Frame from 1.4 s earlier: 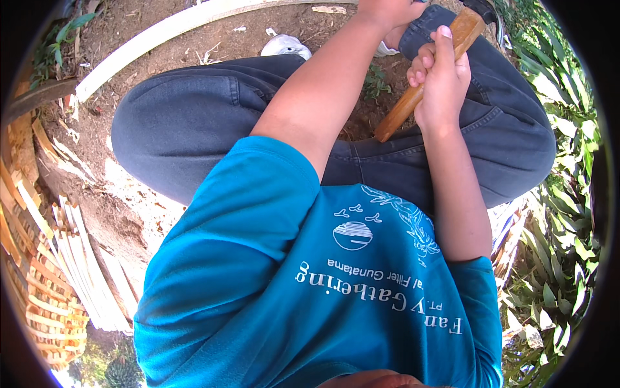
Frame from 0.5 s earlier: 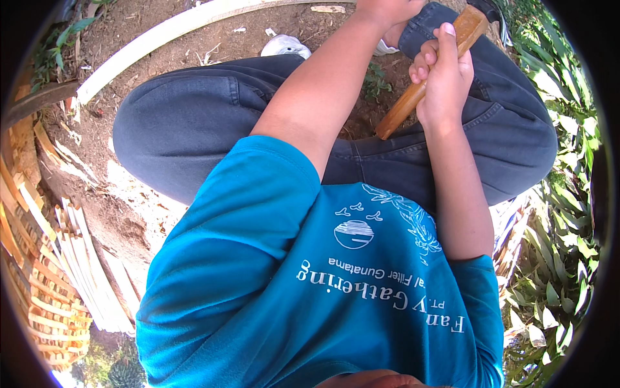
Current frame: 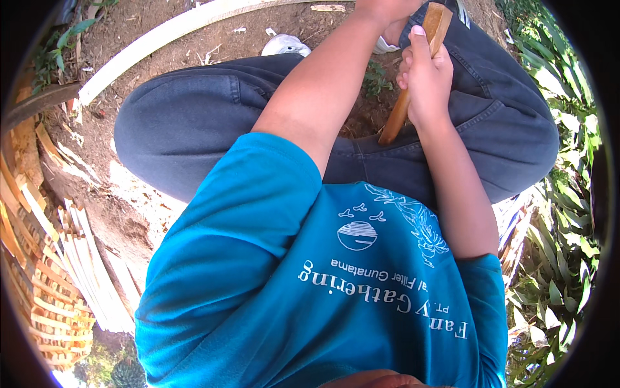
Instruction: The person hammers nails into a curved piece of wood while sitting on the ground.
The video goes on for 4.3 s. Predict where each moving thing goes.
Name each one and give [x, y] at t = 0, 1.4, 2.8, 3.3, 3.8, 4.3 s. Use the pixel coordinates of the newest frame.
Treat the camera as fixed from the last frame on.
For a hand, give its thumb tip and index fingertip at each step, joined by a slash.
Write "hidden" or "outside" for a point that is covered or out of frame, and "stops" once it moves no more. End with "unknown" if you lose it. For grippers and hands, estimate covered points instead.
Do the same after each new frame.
claw hammer with wooden handle: [422, 56] hidden [434, 50] [547, 72] [510, 46] [461, 70]
blue-handled chisel or punch: hidden hidden hidden hidden outside [409, 5]
left hand: outside outside outside outside outside [410, 9]/[403, 2]

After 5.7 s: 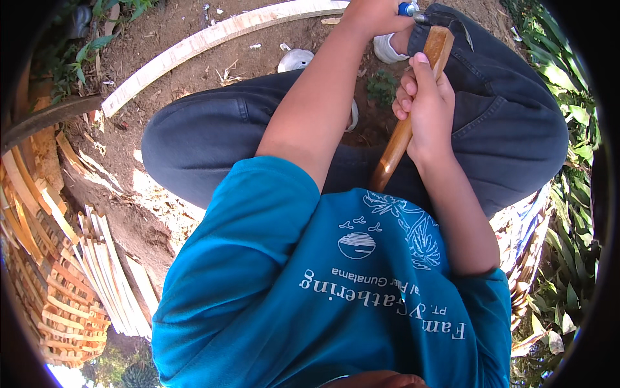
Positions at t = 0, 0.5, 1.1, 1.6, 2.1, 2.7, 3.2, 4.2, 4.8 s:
claw hammer with wooden handle: [421, 84] [465, 75] [427, 61] [424, 62] [427, 56] [439, 56] [435, 61] [430, 63] [431, 57]
blue-handled chisel or punch: [406, 9] [404, 3] outside [401, 2] [385, 4] [415, 2] [409, 6] [404, 5] [403, 7]
left hand: [412, 16]/[401, 10] [412, 9]/[405, 4] [407, 5]/outside [406, 12]/[396, 4] [397, 11]/[389, 4] [423, 9]/[410, 1] [414, 16]/[401, 7] [407, 13]/[399, 5] [401, 14]/[395, 7]
right hand: [427, 52]/[420, 66] [473, 37]/[458, 46] [410, 40]/[413, 55] [412, 44]/[409, 45] [408, 45]/[405, 51] [419, 31]/[428, 48] [416, 40]/[419, 50] [409, 47]/[408, 55] [410, 44]/[407, 50]

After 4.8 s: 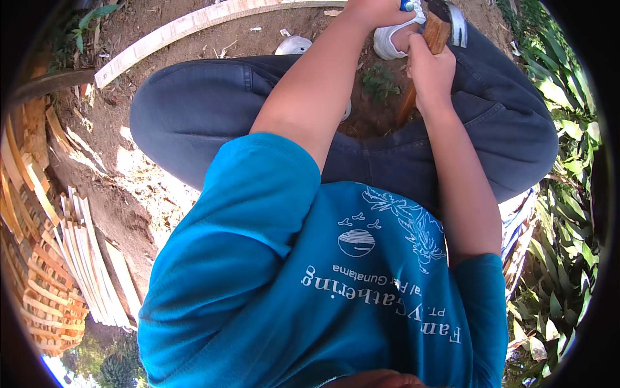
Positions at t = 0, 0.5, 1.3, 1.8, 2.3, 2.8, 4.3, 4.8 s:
blue-handled chisel or punch: [406, 5] [410, 9] [408, 10] [407, 10] [405, 9] [403, 8] [405, 10] [381, 10]
left hand: [403, 11]/[397, 4] [416, 19]/[404, 9] [414, 19]/[403, 9] [413, 17]/[402, 8] [409, 14]/[399, 7] [406, 14]/[398, 7] [406, 14]/[399, 5] [389, 15]/[387, 10]
right hand: [409, 37]/[406, 44] [416, 31]/[417, 43] [416, 33]/[422, 46] [415, 33]/[420, 48] [408, 44]/[407, 51] [410, 40]/[410, 49] [409, 40]/[405, 47] [407, 38]/[404, 44]

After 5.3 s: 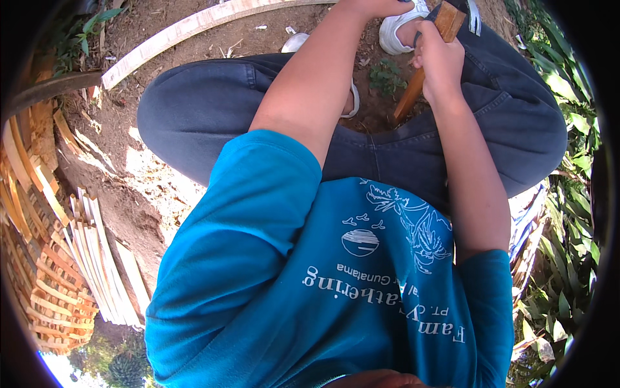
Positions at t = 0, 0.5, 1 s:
claw hammer with wooden handle: [436, 43] [426, 44] [422, 44]
right hand: [421, 23]/[423, 35] [411, 30]/[410, 37] [408, 30]/[407, 39]

